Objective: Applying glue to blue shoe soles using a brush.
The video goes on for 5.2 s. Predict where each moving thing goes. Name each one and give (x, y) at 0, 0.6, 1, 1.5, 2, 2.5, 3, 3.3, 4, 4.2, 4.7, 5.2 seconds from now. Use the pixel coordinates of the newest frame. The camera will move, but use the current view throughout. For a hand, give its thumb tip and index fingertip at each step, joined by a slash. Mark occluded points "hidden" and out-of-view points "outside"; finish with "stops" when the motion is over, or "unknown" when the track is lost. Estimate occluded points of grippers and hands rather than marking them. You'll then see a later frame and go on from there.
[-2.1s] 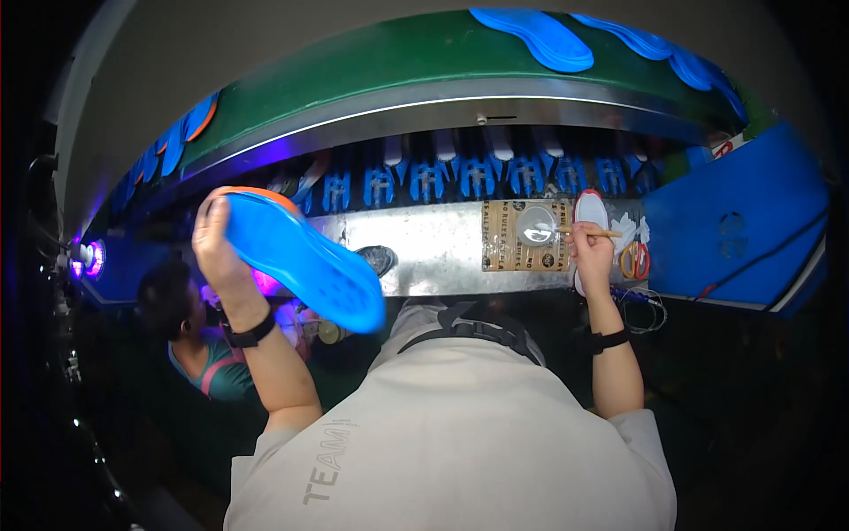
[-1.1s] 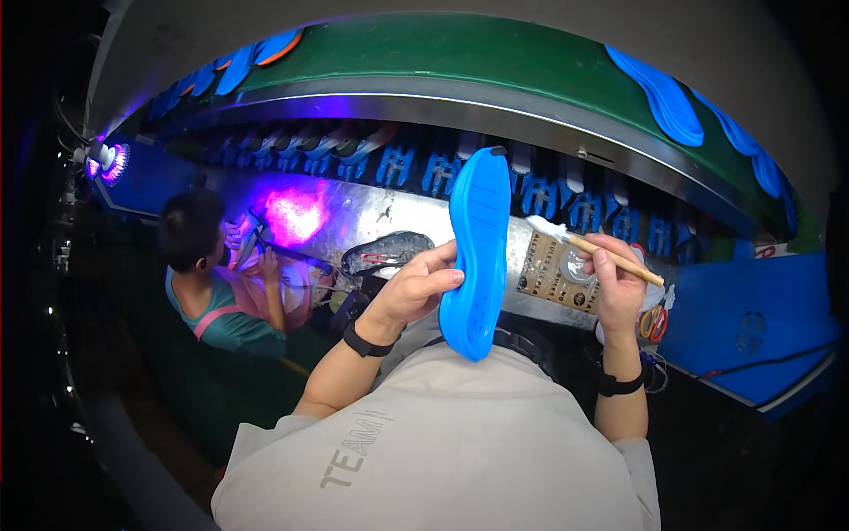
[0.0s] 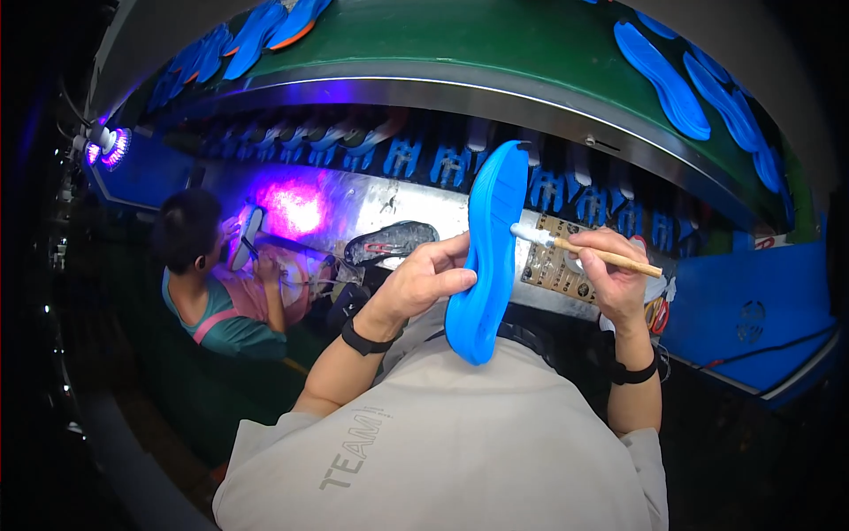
wooden-handled glue brush: (588, 251) (584, 297) (631, 268) (630, 260) (636, 265) (632, 283) (609, 256) (626, 264) (619, 261) (619, 267) (608, 253) (580, 261)
blue and orange shoe sole: (488, 252) (484, 248) (447, 232) (435, 234) (483, 56) (502, 31) stops
blue and orange shoe sole: (299, 23) (299, 23) (299, 23) (299, 23) (299, 23) (330, 35) (370, 53) (400, 83) (436, 173) (449, 205) (468, 223) (479, 232)
left hand: (473, 276)/(495, 243) (471, 266)/(491, 237) (418, 230)/(484, 233) (407, 235)/(457, 233) (425, 61)/(496, 80) (271, 39)/(266, 30) (299, 85)/(310, 84) (342, 110)/(393, 107) (408, 230)/(434, 168) (416, 252)/(450, 196) (449, 281)/(465, 209) (457, 294)/(472, 216)
right hand: (581, 253)/(574, 240) (575, 298)/(569, 287) (643, 275)/(631, 256) (644, 267)/(633, 248) (647, 268)/(637, 251) (625, 275)/(619, 273) (602, 251)/(597, 258) (624, 253)/(616, 258) (613, 255)/(608, 257) (612, 257)/(611, 254) (600, 252)/(596, 238) (563, 261)/(560, 245)

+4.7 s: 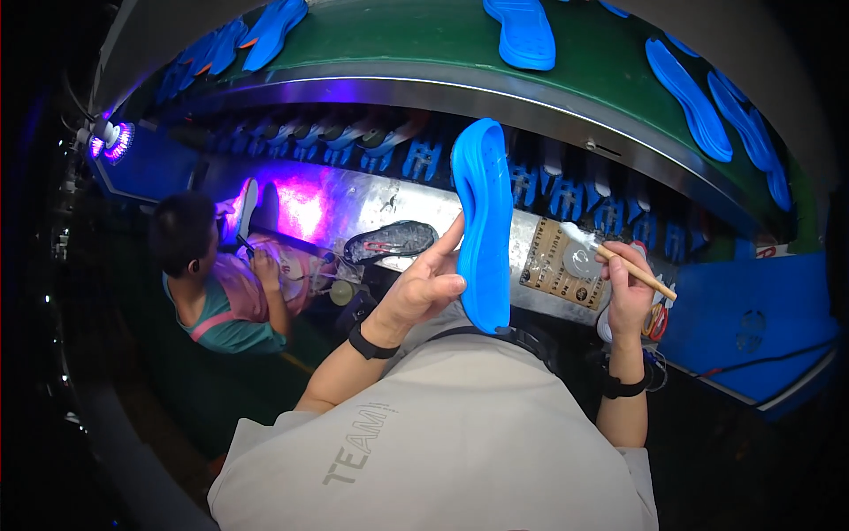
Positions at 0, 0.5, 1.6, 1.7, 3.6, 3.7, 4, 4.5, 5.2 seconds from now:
wooden-handled glue brush: (618, 262) (592, 268) (579, 287) (575, 286) (588, 290) (588, 287) (592, 286) (590, 282) (608, 284)
blue and orange shoe sole: (484, 226) (494, 234) (469, 226) (467, 227) (397, 200) (394, 199) (381, 193) (374, 187) hidden
blue and orange shoe sole: (273, 32) (273, 32) (273, 32) (273, 32) (273, 32) (273, 32) (273, 32) (273, 32) (263, 55)
left hand: (462, 282)/(480, 212) (470, 295)/(487, 218) (442, 298)/(465, 206) (442, 300)/(465, 207) (352, 214)/(434, 211) (349, 214)/(431, 211) (349, 214)/(413, 202) (335, 191)/(426, 191) (251, 69)/(239, 77)
right hand: (610, 260)/(607, 246) (574, 267)/(572, 251) (562, 290)/(556, 276) (560, 286)/(554, 270) (598, 294)/(584, 272) (596, 289)/(582, 268) (597, 285)/(586, 264) (594, 280)/(584, 263) (597, 276)/(595, 270)

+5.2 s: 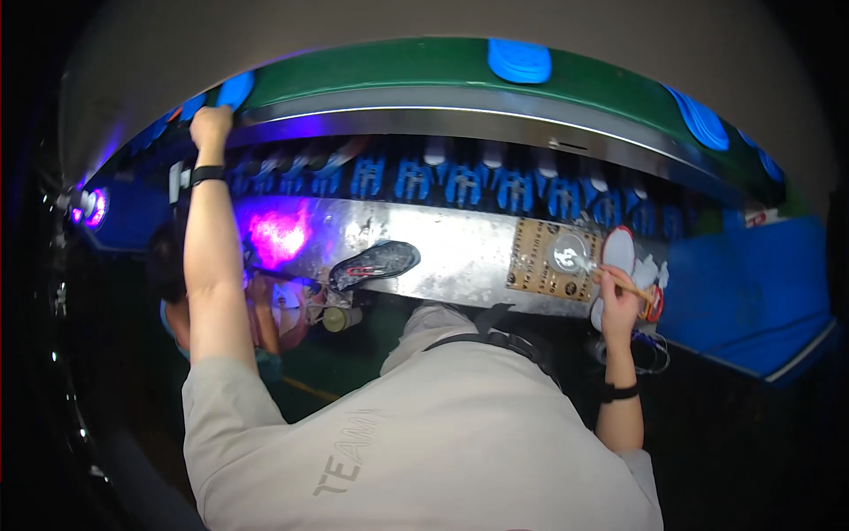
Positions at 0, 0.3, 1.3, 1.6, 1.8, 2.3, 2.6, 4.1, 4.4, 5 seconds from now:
wooden-handled glue brush: (616, 280) (600, 260) (606, 255) (574, 259) (563, 260) (564, 259) (550, 299) (584, 295) (585, 288) (581, 253)
blue and orange shoe sole: (235, 90) (238, 79) (439, 275) (462, 282) (462, 286) (456, 291) (446, 278) (388, 41) stops
blue and orange shoe sole: hidden hidden (215, 79) (215, 79) (215, 79) (215, 79) (215, 79) (215, 79) (227, 85) (251, 98)
left hand: (223, 106)/(212, 117) (204, 117)/(204, 109) (422, 300)/(448, 263) (447, 307)/(473, 266) (449, 311)/(474, 267) (440, 310)/(470, 274) (434, 303)/(459, 259) (303, 43)/(301, 32) (235, 82)/(230, 74) (254, 117)/(256, 125)
right hand: (605, 274)/(602, 268) (591, 257)/(591, 256) (597, 251)/(590, 245) (561, 259)/(554, 243) (548, 261)/(542, 247) (547, 257)/(541, 244) (532, 301)/(524, 291) (588, 297)/(576, 283) (578, 286)/(572, 279) (572, 249)/(573, 257)

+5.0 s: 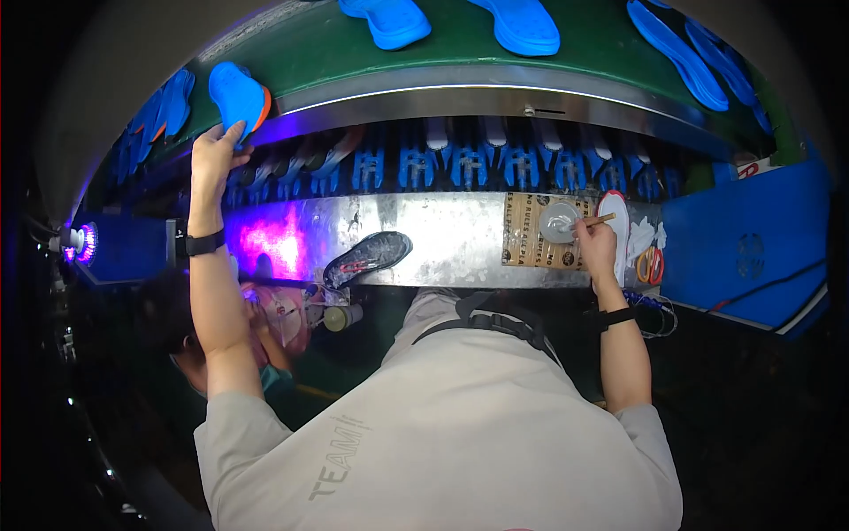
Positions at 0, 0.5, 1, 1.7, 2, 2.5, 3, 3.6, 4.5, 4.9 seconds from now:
wooden-handled glue brush: (588, 223) (606, 226) (562, 229) (545, 247) (547, 237) (540, 285) (532, 280) (537, 295) (571, 247) (585, 240)
blue and orange shoe sole: (239, 101) (264, 144) (379, 219) (426, 236) (438, 239) (399, 222) (389, 216) (372, 214) hidden hidden
left hand: (240, 123)/(242, 130) (249, 155)/(303, 121) (401, 277)/(405, 202) (418, 292)/(447, 233) (430, 300)/(446, 228) (395, 275)/(421, 212) (393, 279)/(411, 208) (370, 280)/(415, 214) (202, 67)/(199, 74) (173, 130)/(178, 136)
right hand: (579, 220)/(580, 227) (598, 215)/(588, 232) (553, 230)/(543, 217) (528, 251)/(519, 236) (531, 238)/(524, 221) (525, 284)/(514, 274) (515, 282)/(504, 270) (524, 299)/(510, 287) (570, 244)/(558, 237) (567, 236)/(562, 230)

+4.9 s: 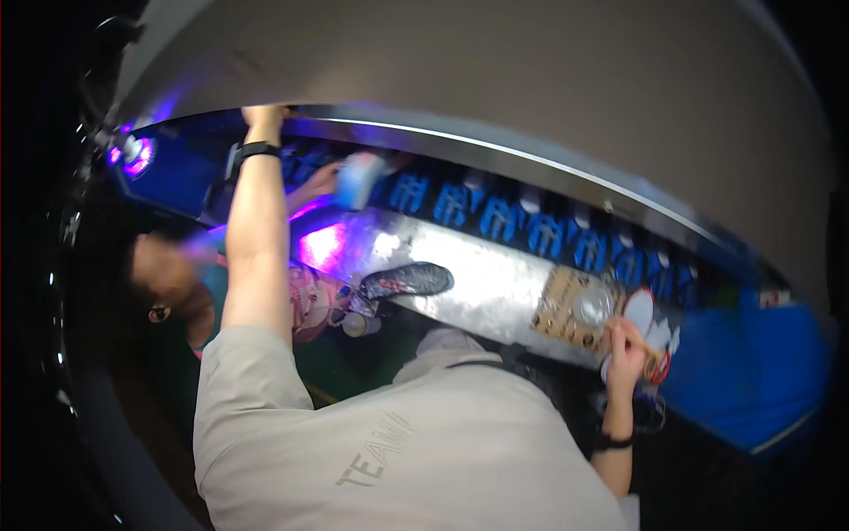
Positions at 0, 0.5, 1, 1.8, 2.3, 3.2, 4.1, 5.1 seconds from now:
wooden-handled glue brush: (629, 335) (613, 313) (634, 332) (610, 338) (602, 348) (605, 382) (634, 340) (600, 307)
blue and orange shoe sole: hidden (399, 262) (494, 341) (514, 350) (510, 343) (488, 315) hidden (479, 92)
blue and orange shoe sole: hidden (288, 68) (288, 68) (288, 68) (288, 68) (288, 68) hidden (310, 112)
left hand: (272, 83)/(274, 91) (321, 186)/(339, 183) (475, 349)/(503, 309) (498, 360)/(524, 320) (492, 355)/(521, 312) (467, 316)/(499, 288) (263, 77)/(252, 83) (306, 114)/(311, 119)
right hand: (616, 327)/(612, 320) (610, 311)/(610, 312) (630, 329)/(625, 318) (597, 337)/(593, 325) (587, 346)/(585, 335) (605, 389)/(592, 373) (633, 339)/(627, 331) (596, 305)/(597, 305)

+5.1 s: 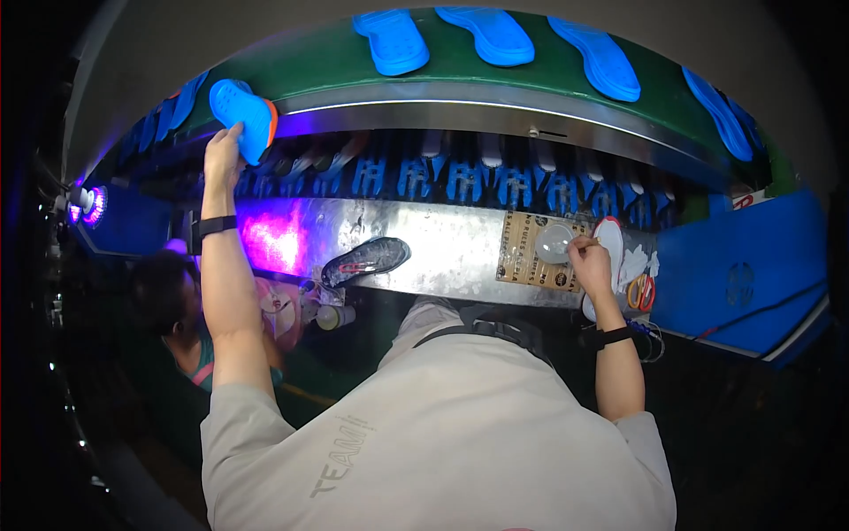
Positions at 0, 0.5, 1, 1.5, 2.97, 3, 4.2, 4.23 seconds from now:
wooden-handled glue brush: (577, 246) (585, 242) (578, 244) (535, 241) (531, 276) (531, 275) (549, 289) (549, 289)
blue and orange shoe sole: (244, 119) (291, 145) (380, 215) (425, 247) (408, 234) (407, 232) (363, 225) (360, 224)
left hand: (240, 121)/(247, 126) (257, 174)/(302, 130) (377, 250)/(377, 195) (429, 294)/(421, 223) (401, 288)/(416, 215) (401, 288)/(414, 214) (321, 230)/(409, 217) (319, 229)/(404, 216)
right hand: (572, 245)/(574, 245) (582, 245)/(583, 246) (567, 244)/(560, 233) (521, 240)/(513, 222) (515, 278)/(504, 266) (513, 279)/(502, 267) (551, 301)/(533, 284) (553, 298)/(534, 281)

